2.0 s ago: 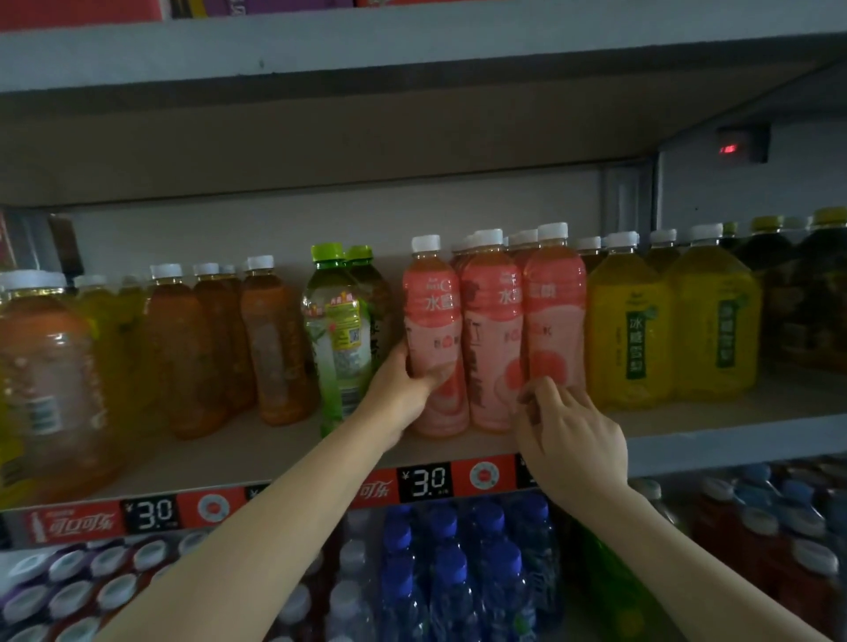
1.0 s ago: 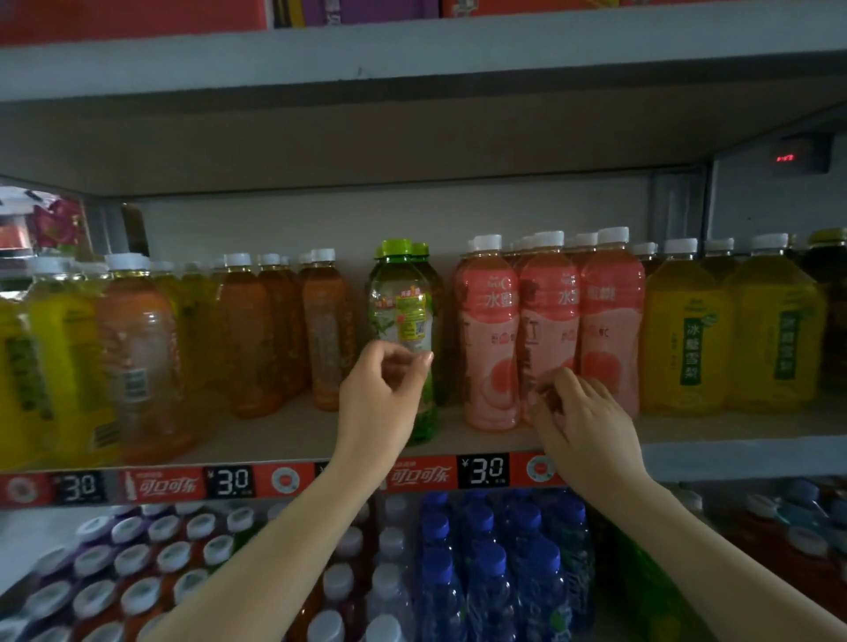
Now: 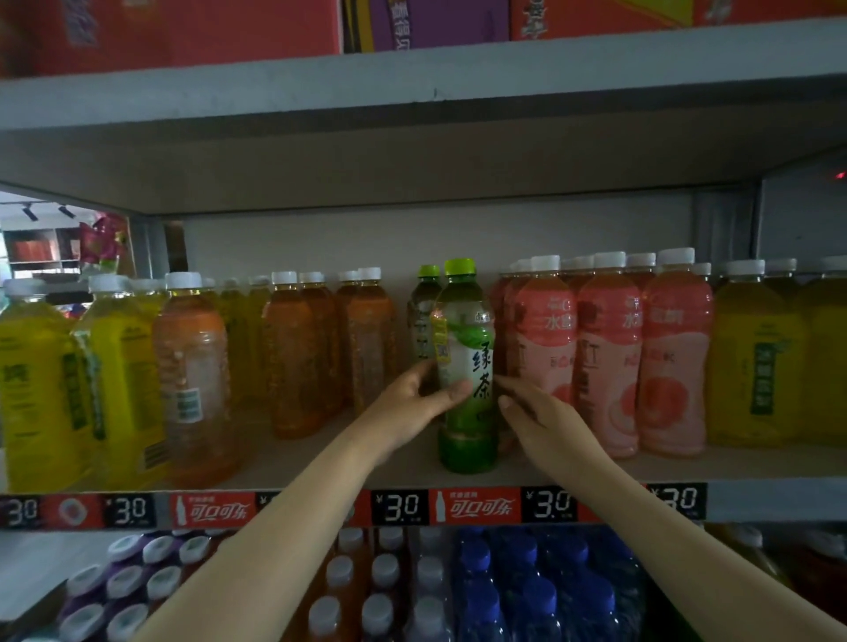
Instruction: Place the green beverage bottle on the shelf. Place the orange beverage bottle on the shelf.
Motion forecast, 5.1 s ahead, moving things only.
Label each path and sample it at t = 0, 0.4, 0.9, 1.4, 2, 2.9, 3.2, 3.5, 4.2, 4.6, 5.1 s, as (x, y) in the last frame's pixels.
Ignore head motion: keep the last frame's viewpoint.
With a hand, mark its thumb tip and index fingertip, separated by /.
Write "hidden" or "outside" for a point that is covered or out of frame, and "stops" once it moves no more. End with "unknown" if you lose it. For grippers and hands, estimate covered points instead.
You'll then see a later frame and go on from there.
green tea bottle: (464, 367) (469, 364) (481, 363) (477, 362) (474, 361) (474, 358) (469, 359) (470, 363) (445, 359) (428, 363) (432, 361)
green tea bottle: (465, 336) (465, 336) (465, 336) (465, 336) (465, 336) (449, 344) (441, 339) (426, 351) (398, 341) stops
left hand: (474, 380)/(460, 354) (472, 379)/(451, 344) (481, 375)/(474, 349) (470, 357)/(469, 345) (439, 271)/(450, 268) (461, 262)/(459, 248) (448, 252)/(444, 238) (444, 267)/(440, 253) (413, 251)/(423, 251) (411, 294)/(425, 293) (442, 360)/(422, 304)
right hand: (499, 394)/(488, 371) (494, 401)/(495, 367) (500, 386)/(494, 362) (506, 393)/(494, 368) (480, 262)/(491, 244) (467, 270)/(461, 259) (457, 267)/(454, 258) (460, 261)/(456, 255) (434, 262)/(438, 253) (413, 266)/(412, 257) (424, 267)/(424, 259)

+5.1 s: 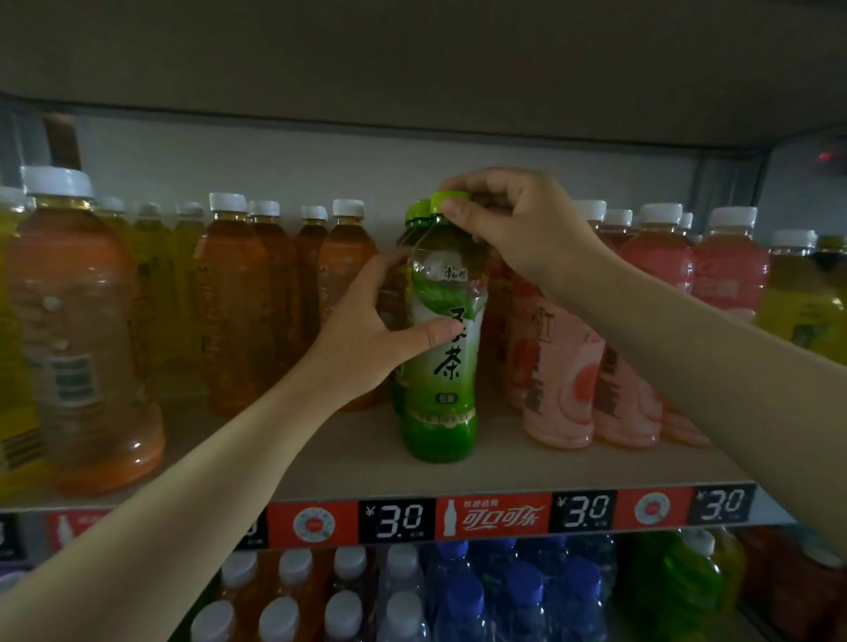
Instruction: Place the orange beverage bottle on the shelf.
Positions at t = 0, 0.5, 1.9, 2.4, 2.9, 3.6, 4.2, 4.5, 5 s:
orange tea bottle: (347, 298) (347, 298) (347, 298) (347, 298) (347, 298) (347, 298) (340, 304) (329, 307) (290, 322)
right hand: (438, 199)/(435, 190) (451, 275)/(459, 223) unknown

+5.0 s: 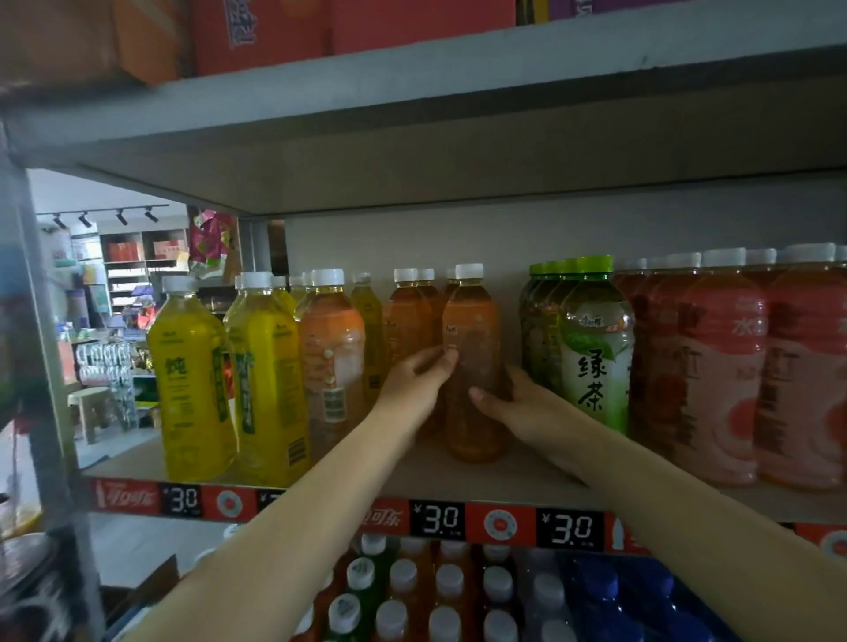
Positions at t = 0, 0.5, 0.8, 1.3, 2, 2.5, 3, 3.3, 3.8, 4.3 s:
orange tea bottle: (472, 363) (485, 368) (489, 368) (496, 364) (496, 360) (469, 345) (468, 344) (468, 343) (467, 345) (454, 345)
orange tea bottle: (409, 338) (409, 346) (410, 347) (418, 348) (421, 350) (404, 349) (404, 348) (408, 352) stops
left hand: (454, 344)/(449, 337) (422, 344)/(390, 326) (424, 338)/(389, 321) (439, 331)/(405, 327) (439, 331)/(397, 328) (424, 329)/(378, 324) (423, 328)/(372, 322) (428, 329)/(392, 321) (425, 331)/(383, 325) (425, 330)/(382, 323)
right hand: (461, 384)/(479, 355) (456, 387)/(491, 361) (460, 388)/(492, 362) (471, 379)/(515, 360) (470, 371)/(518, 347) (450, 356)/(475, 338) (459, 357)/(477, 338) (461, 360)/(471, 347) (459, 360)/(468, 348) (448, 362)/(457, 345)

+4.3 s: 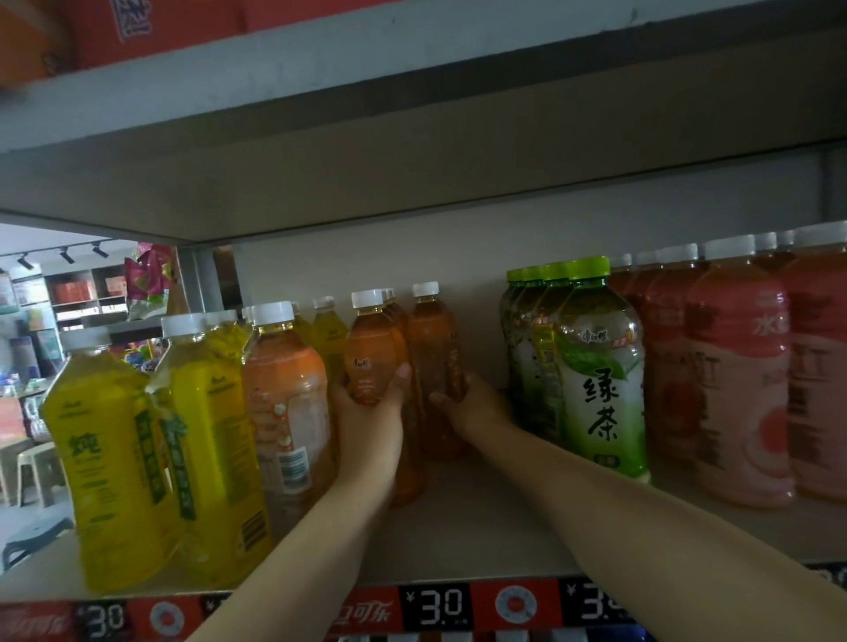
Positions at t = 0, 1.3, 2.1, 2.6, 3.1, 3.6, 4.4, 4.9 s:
orange tea bottle: (379, 392) (436, 384) stops
orange tea bottle: (287, 410) (287, 410) (287, 410) (303, 423) (362, 404) (368, 397) (382, 386) (382, 386)
left hand: (400, 361)/(351, 356) (438, 376)/(404, 349) (358, 415)/(353, 382) (331, 434)/(279, 397) (390, 429)/(340, 378) (387, 431)/(360, 399) (386, 422)/(358, 386) (390, 422)/(362, 388)
right hand: (431, 391)/(439, 370) (468, 384)/(458, 387) (429, 384)/(422, 373) (374, 404)/(334, 425) (423, 386)/(389, 408) (422, 391)/(394, 417) (432, 399)/(410, 429) (436, 418)/(461, 406)

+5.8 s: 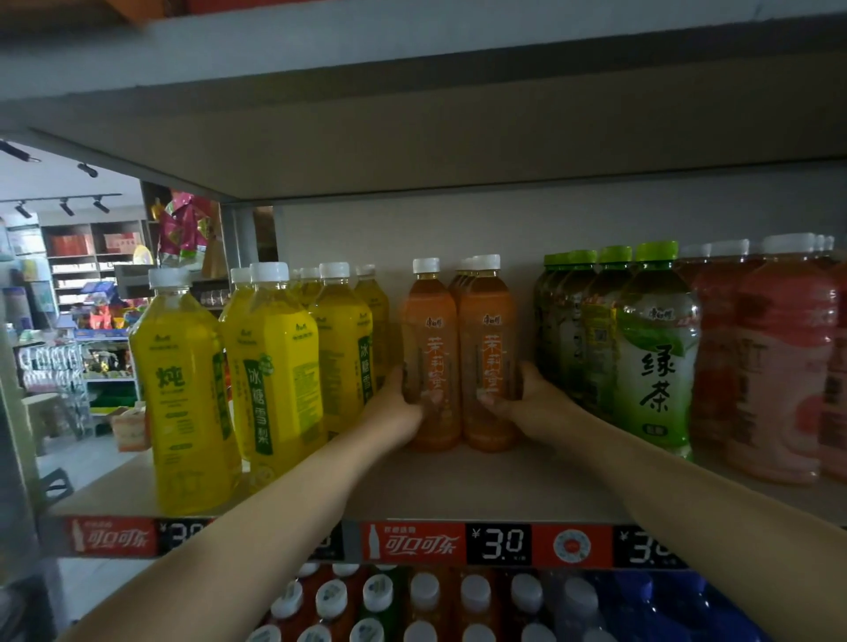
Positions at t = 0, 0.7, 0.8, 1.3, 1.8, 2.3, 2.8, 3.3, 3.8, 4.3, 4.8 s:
yellow pear drink bottle: (278, 377) (278, 377) (278, 377) (278, 377) (278, 377) (289, 389) (288, 394) (312, 380) (330, 359) (325, 358) (347, 358)
yellow pear drink bottle: (343, 351) (343, 351) (343, 351) (343, 351) (343, 351) (343, 351) (342, 365) (365, 351) (370, 337) (368, 340) (373, 334)
left hand: (443, 384)/(414, 354) (446, 384)/(412, 357) (445, 385)/(414, 358) (416, 388)/(407, 358) (309, 369)/(283, 332) (300, 265)/(289, 238) (313, 270)/(306, 262) (335, 266)/(326, 259) (351, 267)/(336, 258) (348, 272)/(331, 261) (358, 268)/(348, 262)
right hand: (474, 389)/(496, 355) (477, 384)/(499, 352) (477, 384)/(500, 354) (465, 394)/(487, 371) (390, 379)/(393, 360) (347, 268)/(354, 254) (310, 277)/(325, 277) (343, 264)/(348, 266) (353, 266)/(350, 266) (351, 268)/(348, 268) (364, 270)/(350, 268)

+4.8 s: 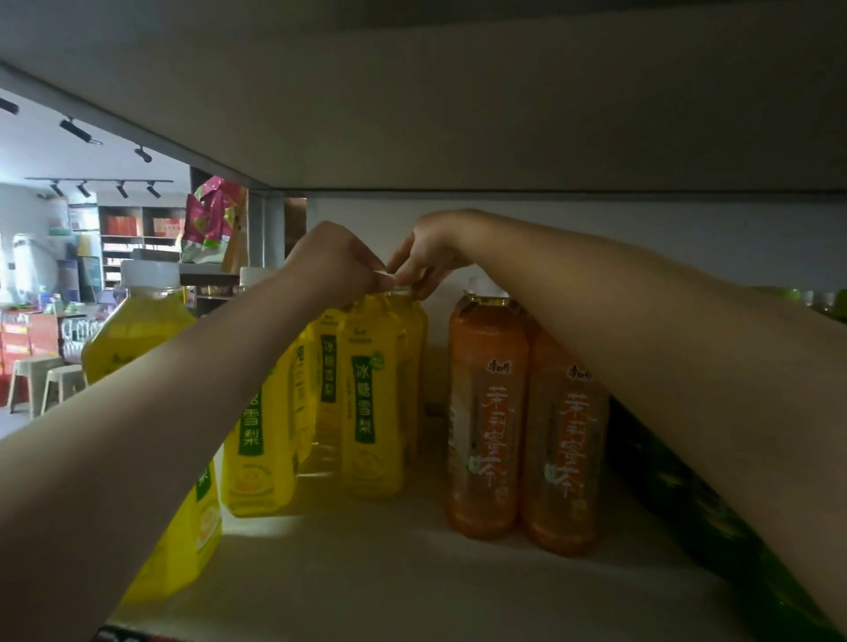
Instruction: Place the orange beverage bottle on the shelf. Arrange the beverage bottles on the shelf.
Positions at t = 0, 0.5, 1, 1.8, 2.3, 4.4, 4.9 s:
yellow pear drink bottle: (259, 404) (259, 404) (259, 404) (260, 395) (280, 396) (314, 392) (309, 391)
left hand: (400, 281)/(388, 272) (408, 287)/(403, 268) (387, 288)/(383, 262) (282, 280)/(272, 271) (317, 291)/(292, 252) (275, 270)/(263, 262) (293, 260)/(270, 254)
right hand: (405, 283)/(387, 278) (404, 274)/(394, 273) (401, 264)/(392, 266) (360, 284)/(350, 277) (368, 285)/(356, 277) (309, 282)/(307, 267) (297, 284)/(296, 263)

